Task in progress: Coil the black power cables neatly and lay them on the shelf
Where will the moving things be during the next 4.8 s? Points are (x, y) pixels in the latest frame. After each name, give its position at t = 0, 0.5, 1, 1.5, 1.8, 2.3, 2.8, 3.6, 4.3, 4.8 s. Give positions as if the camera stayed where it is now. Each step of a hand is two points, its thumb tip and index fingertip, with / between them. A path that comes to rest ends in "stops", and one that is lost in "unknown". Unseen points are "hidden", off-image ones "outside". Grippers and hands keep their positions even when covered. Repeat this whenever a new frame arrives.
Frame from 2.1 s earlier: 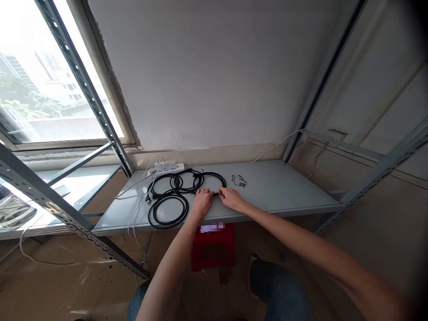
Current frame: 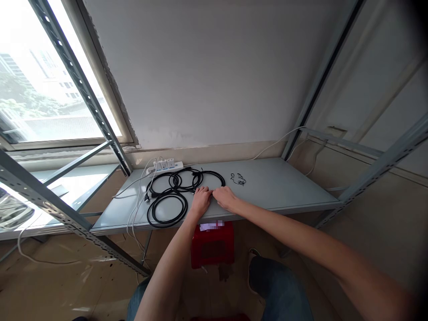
coiled black cable: (210, 182) (210, 182) (211, 181) (197, 156) (195, 173) (201, 185) (208, 176) (219, 184) (217, 190) (216, 189)
left hand: (210, 194)/(213, 195) (212, 194)/(214, 193) (214, 194)/(212, 198) (190, 160)/(187, 173) (176, 174)/(175, 187) (185, 186)/(181, 196) (208, 187)/(201, 198) (219, 197)/(214, 197) (218, 204)/(215, 205) (216, 203)/(216, 205)
right hand: (217, 197)/(217, 199) (222, 187)/(224, 196) (243, 188)/(242, 190) stops

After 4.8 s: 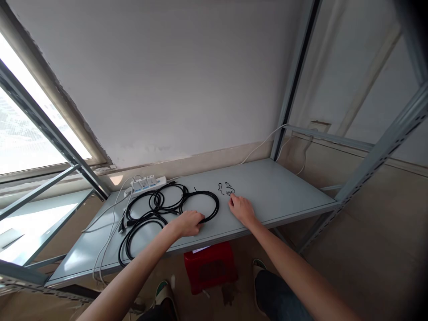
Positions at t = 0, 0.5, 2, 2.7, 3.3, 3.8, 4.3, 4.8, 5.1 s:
coiled black cable: (199, 207) (198, 212) (201, 180) (196, 183) stops
coiled black cable: (170, 196) (170, 196) (170, 196) (170, 196) (167, 196) (164, 199) (164, 197) (156, 180) (149, 179)
left hand: (201, 225)/(202, 227) (210, 231)/(197, 236) (213, 187)/(207, 191) (180, 190)/(177, 185) (179, 198)/(178, 199) (176, 198)/(170, 202) (174, 196)/(173, 196) (154, 169)/(154, 176) (144, 168)/(140, 181)

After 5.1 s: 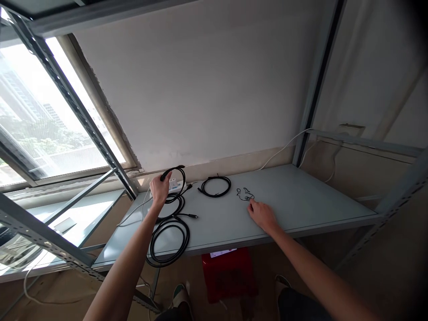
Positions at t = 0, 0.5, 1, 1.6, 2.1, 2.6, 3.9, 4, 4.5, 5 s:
coiled black cable: (174, 182) (210, 205) (218, 218) (216, 215) (215, 213) (215, 213) (216, 214) (215, 214) (214, 213) (215, 217)
black twist tie: hidden hidden hidden hidden (254, 197) (258, 193) (255, 192) (256, 193) (258, 190) (247, 213)
left hand: (170, 172)/(166, 183) (214, 209)/(206, 217) (235, 238)/(227, 233) (226, 228)/(224, 231) (226, 227)/(223, 231) (226, 227)/(224, 231) (226, 227)/(223, 230) (226, 227)/(223, 230) (225, 227)/(223, 230) (227, 231)/(224, 233)
right hand: (251, 206)/(251, 208) (251, 206)/(251, 208) (251, 206)/(251, 208) (262, 195)/(259, 194) (255, 195)/(256, 196) (257, 189)/(260, 195) (251, 187)/(256, 186) (253, 186)/(259, 187) (263, 182)/(261, 188) (248, 205)/(246, 211)

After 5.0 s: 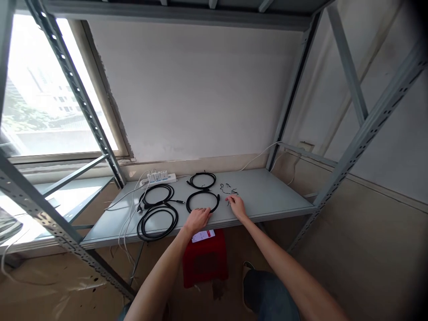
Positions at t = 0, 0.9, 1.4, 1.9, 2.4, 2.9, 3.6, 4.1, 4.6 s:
black twist tie: (227, 202) (225, 204) (212, 201) (210, 204) (210, 200) (210, 202) (209, 200) (208, 203) (209, 206)
left hand: (211, 214)/(208, 216) (205, 211)/(203, 213) stops
right hand: (229, 195)/(227, 201) (222, 196)/(223, 198) (210, 198)/(213, 204) (209, 200)/(208, 205) (211, 200)/(208, 200) (207, 199)/(210, 204) (211, 200)/(208, 200) (208, 202)/(208, 205) (211, 211)/(207, 207)

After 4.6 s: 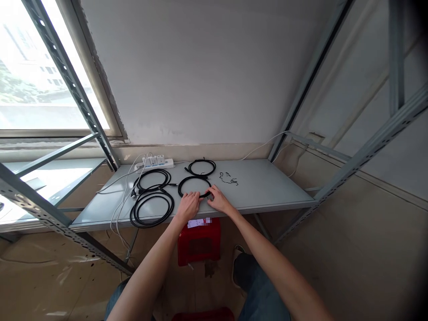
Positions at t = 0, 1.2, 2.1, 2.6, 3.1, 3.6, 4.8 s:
left hand: (201, 198)/(199, 200) (201, 198)/(200, 200) (201, 199)/(199, 200) (202, 199)/(201, 199) (210, 195)/(210, 194) stops
right hand: (210, 200)/(206, 195) (205, 200)/(206, 195) (211, 194)/(205, 192) (212, 193)/(211, 196) (212, 192)/(212, 194) (212, 192)/(213, 189) (213, 191)/(212, 187)

